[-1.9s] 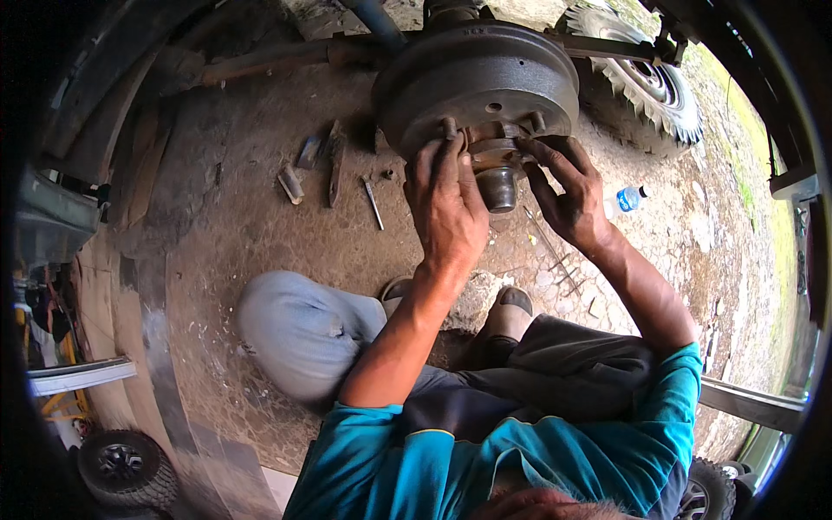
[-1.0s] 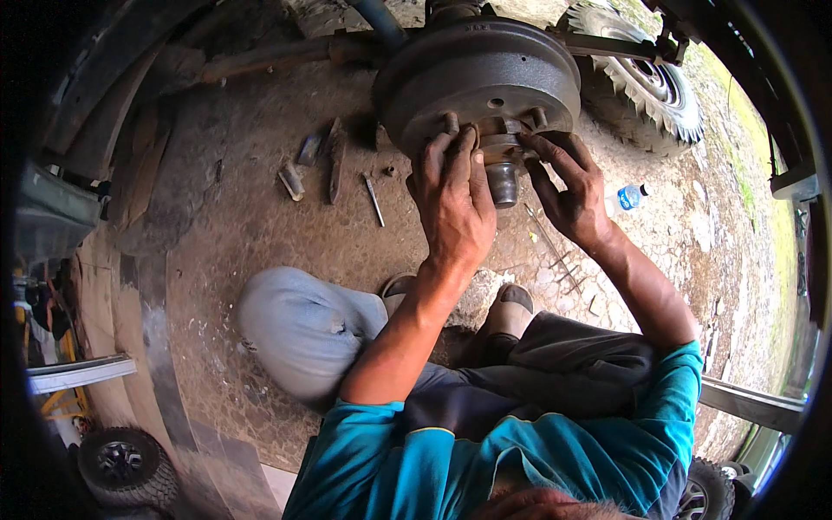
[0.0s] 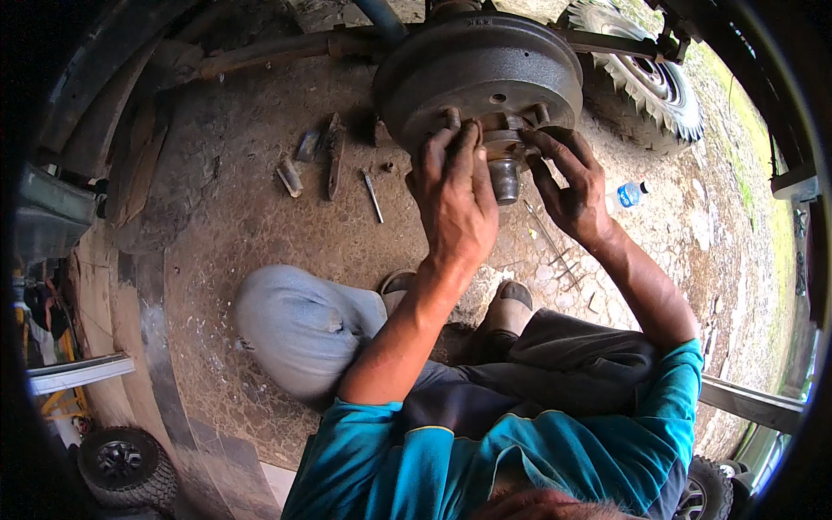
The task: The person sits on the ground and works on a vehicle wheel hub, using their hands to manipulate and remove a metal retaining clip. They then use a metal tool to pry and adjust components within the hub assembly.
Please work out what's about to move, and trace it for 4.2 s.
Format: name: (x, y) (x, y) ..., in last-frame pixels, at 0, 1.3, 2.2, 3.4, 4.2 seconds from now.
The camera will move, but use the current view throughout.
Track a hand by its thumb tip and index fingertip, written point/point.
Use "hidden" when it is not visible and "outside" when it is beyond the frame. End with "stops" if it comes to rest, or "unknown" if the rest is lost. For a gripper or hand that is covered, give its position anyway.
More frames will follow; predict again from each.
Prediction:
left hand: (478, 153)/(472, 130) (469, 153)/(462, 126) (459, 150)/(455, 127) (471, 154)/(463, 129) (468, 153)/(464, 129)

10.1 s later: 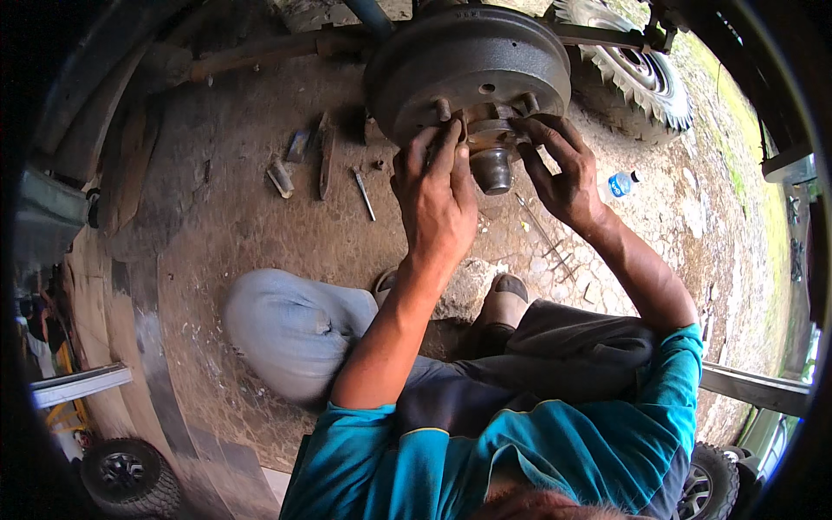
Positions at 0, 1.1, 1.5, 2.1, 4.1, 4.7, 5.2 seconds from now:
thin metal retaining clip: (463, 127) (464, 113) (465, 127) (469, 113) (473, 113) (463, 131) (458, 127)
left hand: (462, 149)/(456, 124) (459, 131)/(454, 112) (461, 142)/(456, 122) (469, 130)/(461, 107) (472, 141)/(465, 114) (459, 151)/(452, 127) (460, 141)/(453, 118)

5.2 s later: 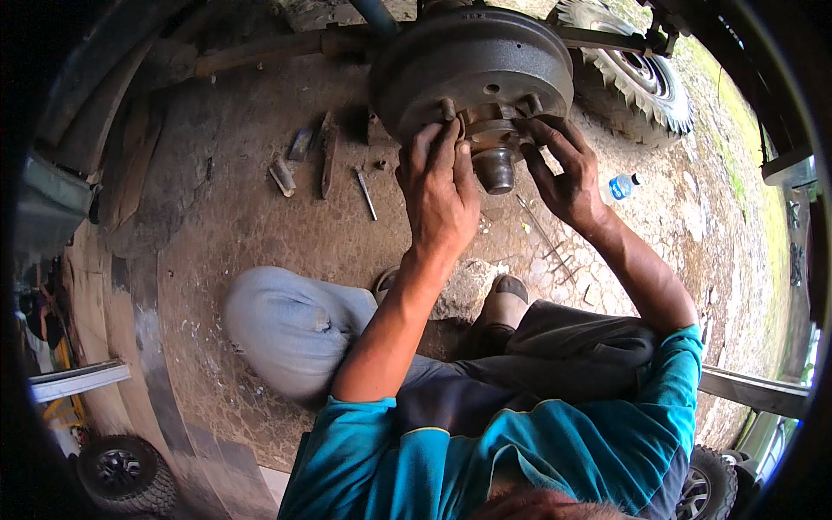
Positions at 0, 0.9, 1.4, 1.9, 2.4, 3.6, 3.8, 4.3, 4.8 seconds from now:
thin metal retaining clip: (462, 129) (470, 119) (474, 116) (474, 119) (466, 121) (470, 121) (473, 126) stops

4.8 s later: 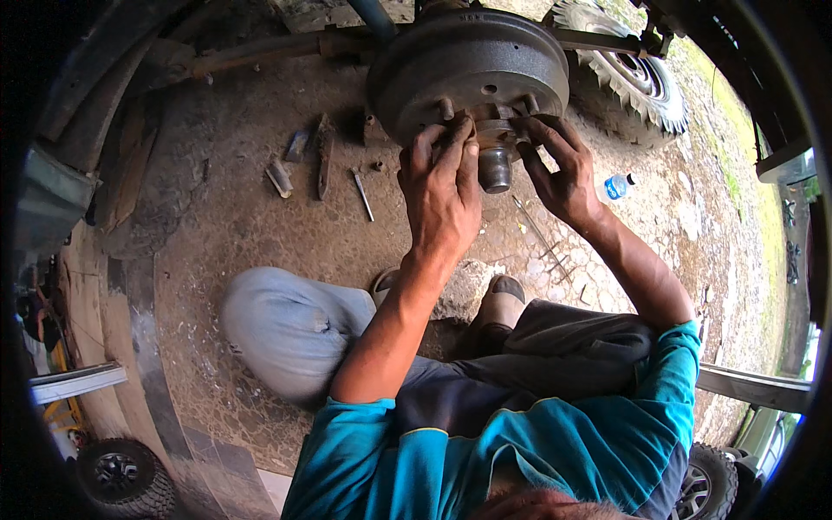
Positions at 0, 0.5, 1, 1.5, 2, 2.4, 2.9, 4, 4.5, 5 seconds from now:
thin metal retaining clip: (473, 127) (471, 131) (462, 132) (470, 133) (463, 131) (466, 124) (467, 123) (455, 110) (469, 116) (467, 117)
left hand: (468, 145)/(462, 122) (466, 145)/(464, 124) (456, 150)/(453, 128) (466, 146)/(461, 123) (461, 149)/(457, 125) (463, 141)/(459, 119) (464, 138)/(459, 116) (452, 120)/(451, 111) (467, 130)/(459, 115) (469, 136)/(461, 118)

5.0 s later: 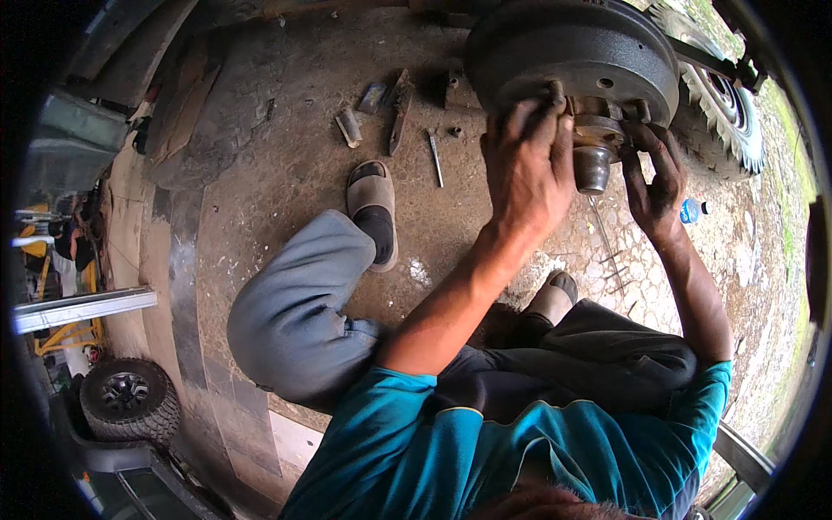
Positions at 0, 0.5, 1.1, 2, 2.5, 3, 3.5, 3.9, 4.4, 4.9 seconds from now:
left hand: (569, 128)/(561, 106) (559, 121)/(555, 103) (582, 142)/(571, 108) (557, 124)/(552, 105) (559, 122)/(555, 103) (562, 125)/(558, 106) (561, 128)/(557, 107) (572, 140)/(565, 113) stops

